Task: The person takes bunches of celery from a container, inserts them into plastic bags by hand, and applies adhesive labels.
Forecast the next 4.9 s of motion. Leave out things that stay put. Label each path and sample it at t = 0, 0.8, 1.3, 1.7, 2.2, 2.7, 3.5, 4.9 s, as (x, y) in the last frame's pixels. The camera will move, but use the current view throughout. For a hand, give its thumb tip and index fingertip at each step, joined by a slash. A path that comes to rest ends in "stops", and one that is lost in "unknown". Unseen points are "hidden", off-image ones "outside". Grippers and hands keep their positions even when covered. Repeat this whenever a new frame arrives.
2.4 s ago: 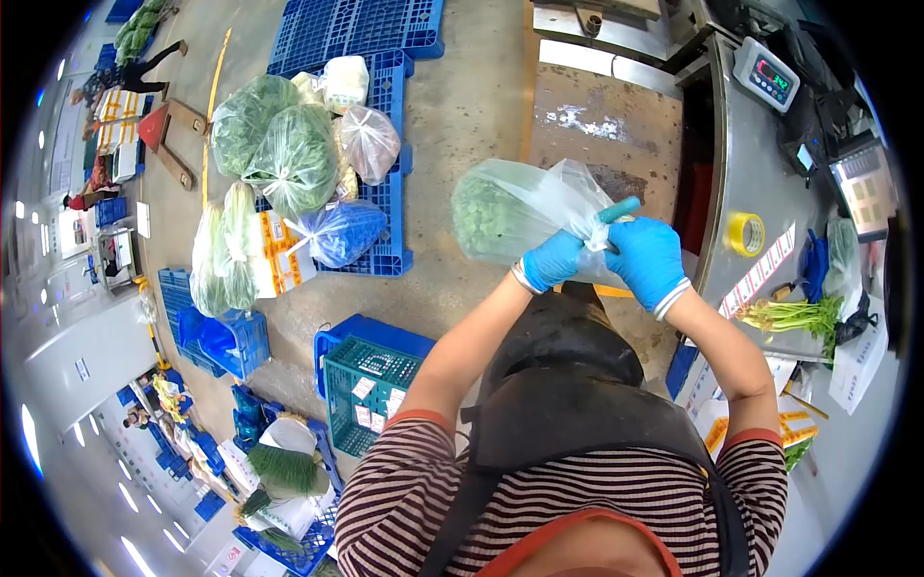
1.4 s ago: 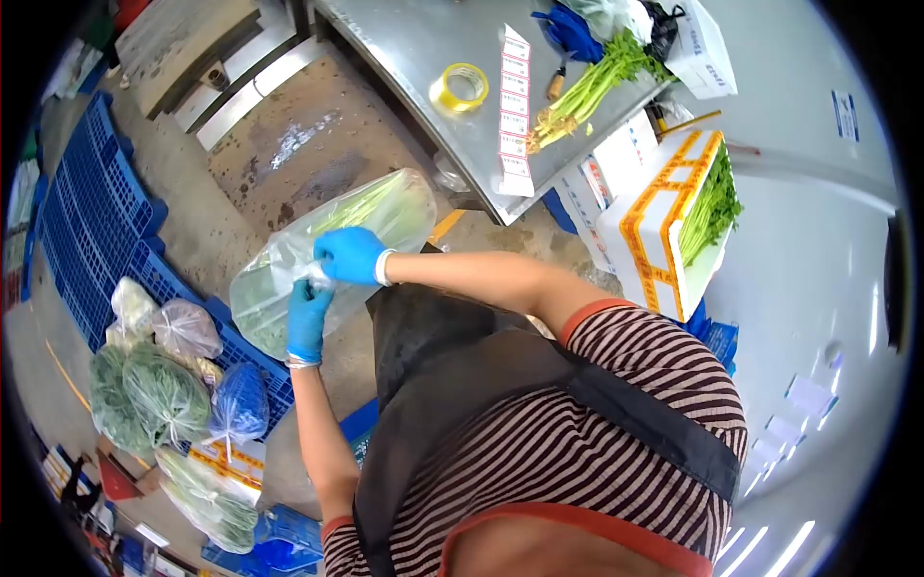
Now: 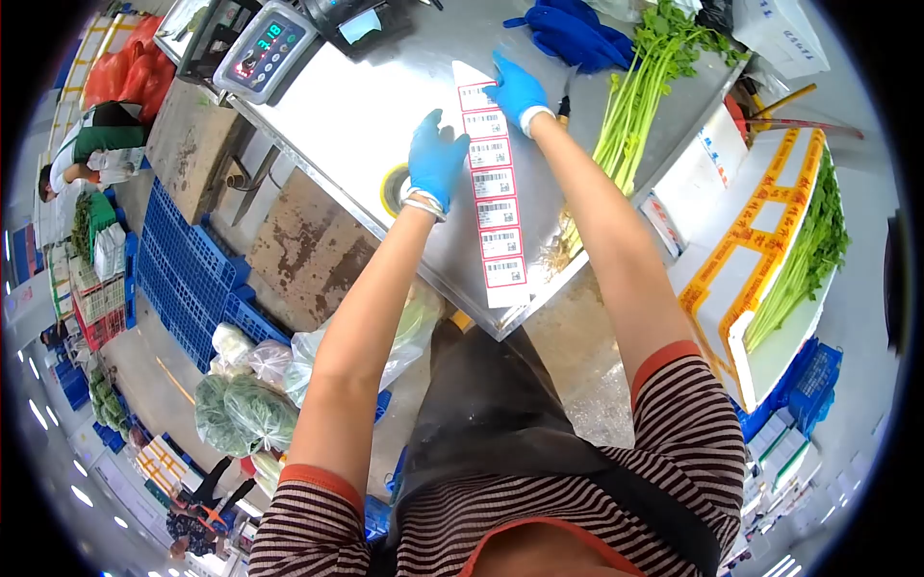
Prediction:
knotted clear bag of celery: (387, 340) (387, 340) (387, 340) (366, 353) (375, 352) (365, 407) (295, 476) (295, 476)
strip of red-bordered labels: (492, 185) (501, 217) (487, 220) (491, 191) stops
single barcode label: (478, 97) (493, 149) (392, 151) (351, 300) hidden hidden hidden hidden
left hand: (467, 138)/(439, 112) (473, 143)/(477, 130) (364, 293)/(311, 258) (382, 388)/(380, 382) (379, 392)/(376, 385) (304, 482)/(300, 476) (294, 434)/(291, 425) (656, 260)/(656, 239)
right hand: (482, 90)/(496, 54) (493, 124)/(490, 123) (411, 175)/(405, 160) (359, 321)/(350, 319) (369, 336)/(358, 319) (358, 357)/(353, 330) (428, 458)/(438, 437) (743, 126)/(737, 121)

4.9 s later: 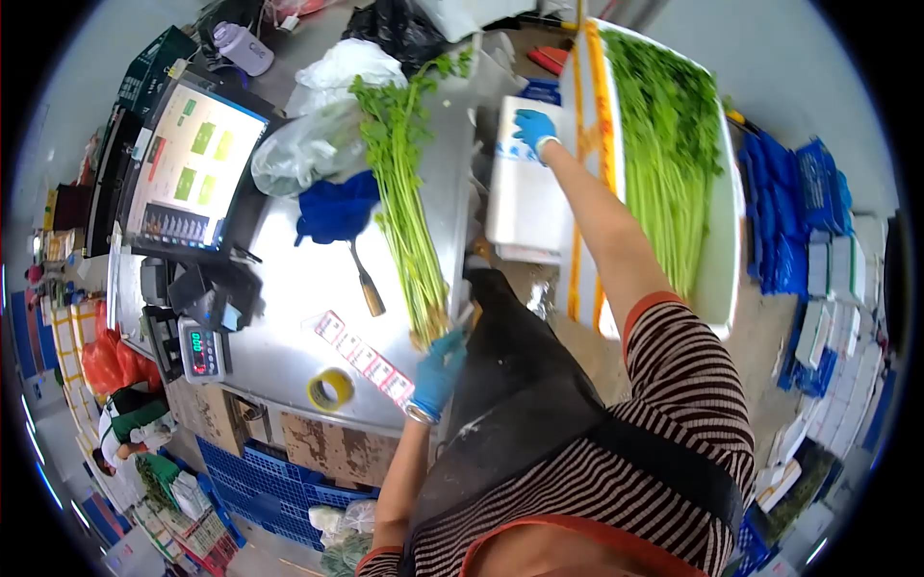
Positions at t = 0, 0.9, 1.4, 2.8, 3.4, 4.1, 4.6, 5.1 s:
open clear plastic bag: hidden hidden hidden (556, 487) outside (331, 534) (468, 459) (468, 459)
left hand: (462, 352)/(456, 335) (405, 271)/(398, 265) (415, 295)/(400, 264) (420, 482)/(415, 486) outside (388, 514)/(364, 511) (367, 487)/(355, 475) (662, 351)/(655, 319)
right hand: (513, 117)/(510, 114) (500, 70)/(492, 77) (508, 197)/(513, 194) (693, 384)/(677, 380) (435, 534)/(424, 527) (373, 468)/(360, 462) (521, 473)/(519, 456) (720, 300)/(709, 290)

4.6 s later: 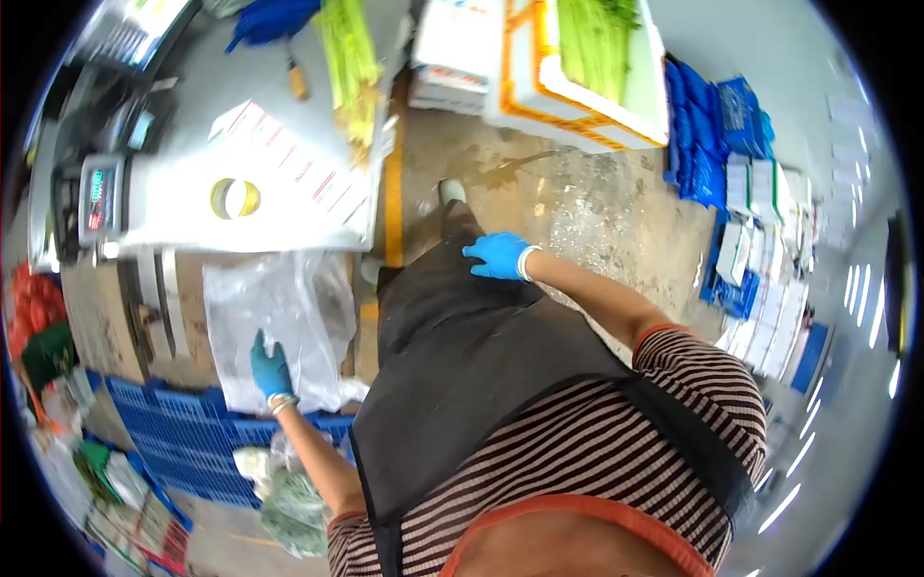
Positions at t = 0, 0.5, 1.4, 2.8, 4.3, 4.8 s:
large bunch of celery: hidden (640, 26) (598, 22) (669, 5) (726, 9) (635, 43)
left hand: (277, 344)/(261, 330) (613, 66)/(598, 50) (577, 62)/(565, 60) outside/(645, 9) (749, 25)/outside (650, 73)/(602, 34)
right hand: (474, 270)/(466, 254) (653, 84)/(640, 83) (597, 49)/(594, 70) (670, 31)/(673, 24) (746, 7)/outside (651, 40)/(606, 32)

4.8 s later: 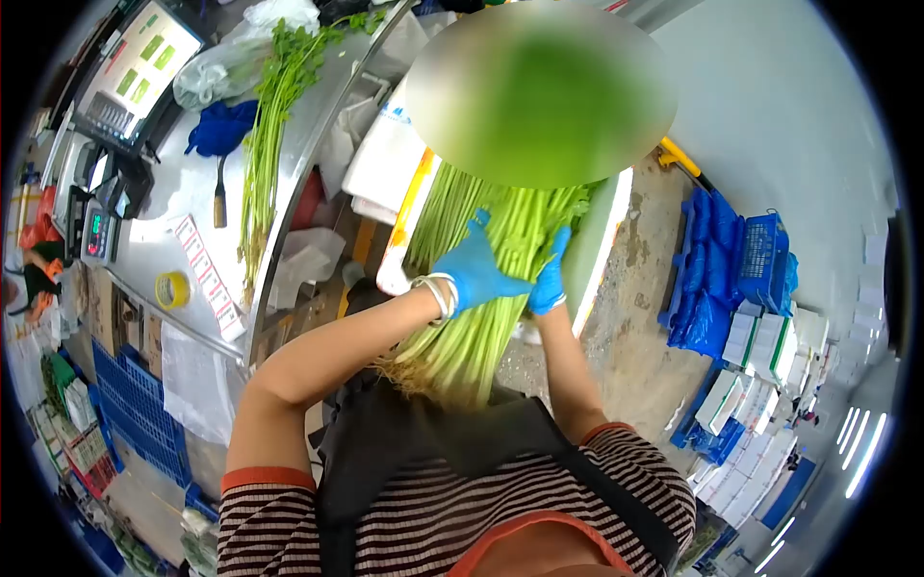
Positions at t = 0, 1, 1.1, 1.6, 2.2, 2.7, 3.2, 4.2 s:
open clear plastic bag: (199, 382) (199, 370) (187, 373) (115, 458) (127, 455) (193, 423) (196, 435) (198, 413)
large bunch of celery: (513, 245) (148, 435) (140, 444) (87, 424) (97, 382) (208, 449) (205, 420) (199, 406)
left hand: (527, 290)/(490, 216) (218, 437)/(217, 445) (183, 428)/(189, 430) (86, 458)/(87, 450) (105, 479)/(101, 470) (190, 498)/(187, 491) (173, 489)/(169, 482) (175, 465)/(170, 464)
right hand: (567, 227)/(510, 207) (130, 462)/(102, 398) (120, 465)/(92, 405) (90, 422)/(77, 382) (136, 417)/(122, 403) (214, 429)/(205, 427) (207, 398)/(208, 396) (162, 405)/(161, 400)

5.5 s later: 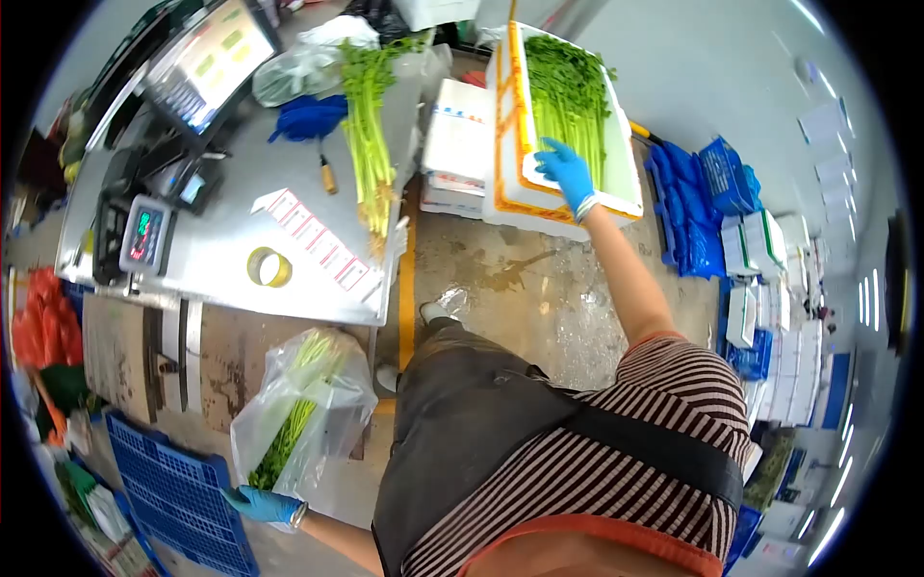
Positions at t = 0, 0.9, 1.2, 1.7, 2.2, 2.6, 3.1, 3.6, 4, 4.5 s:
smaller bunch of celery: hidden hidden hidden (585, 142) (596, 124) (580, 116) (568, 104) (579, 129) (585, 128) (583, 135)
left hand: (237, 489)/(222, 489) (405, 242)/(393, 228) (431, 222)/(423, 212) (439, 228)/(432, 213) (587, 125)/(581, 141) (588, 113)/(596, 126) (578, 105)/(582, 115) (583, 130)/(583, 142) (589, 139)/(589, 145) (589, 142)/(590, 147)
right hand: (539, 160)/(538, 148) (564, 168)/(580, 178) (568, 167)/(581, 177) (574, 167)/(586, 171) (599, 135)/(598, 142) (600, 157)/(603, 162) (581, 145)/(587, 152) (596, 140)/(594, 136) (611, 160)/(606, 163) (608, 155)/(612, 147)

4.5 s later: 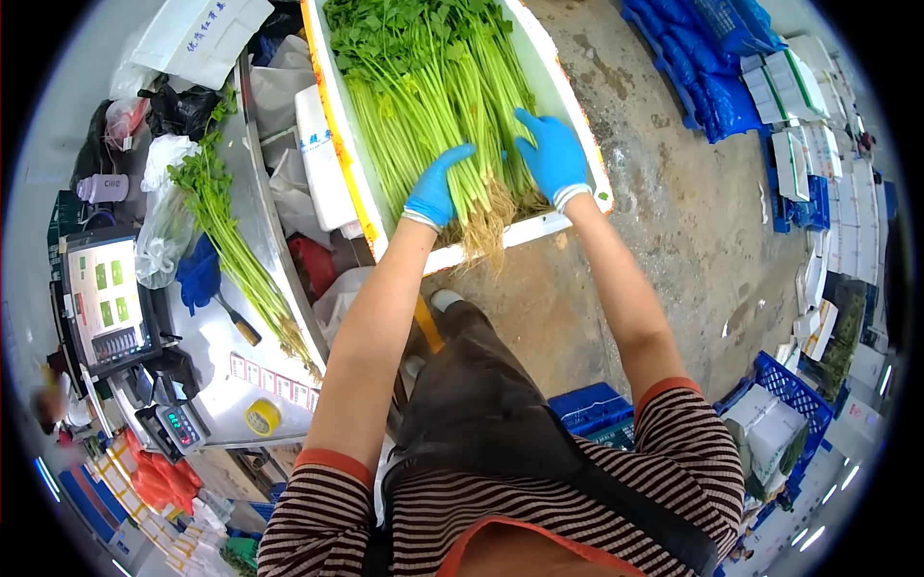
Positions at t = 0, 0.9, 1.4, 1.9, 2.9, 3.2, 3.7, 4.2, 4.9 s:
open clear plastic bag: (321, 513) (321, 513) (321, 513) (321, 513) (359, 498) (342, 501) (353, 498) (364, 476) (364, 476)
smaller bunch of celery: (455, 137) (449, 119) outside (343, 158) (287, 550) (354, 556) (348, 478) (356, 483) (356, 483)
left hand: (468, 149)/(478, 146) (460, 128)/(484, 120) outside (379, 470)/(391, 387) (372, 541)/(387, 551) outside/(345, 573) outside/(337, 574) outside/(366, 576) outside
right hand: (515, 143)/(520, 117) (580, 118)/(595, 77) (417, 127)/(477, 79) (400, 114)/(427, 66) (338, 563)/(330, 556) (354, 541)/(342, 544) (353, 464)/(346, 455) (362, 520)/(355, 515) (311, 467)/(297, 458)

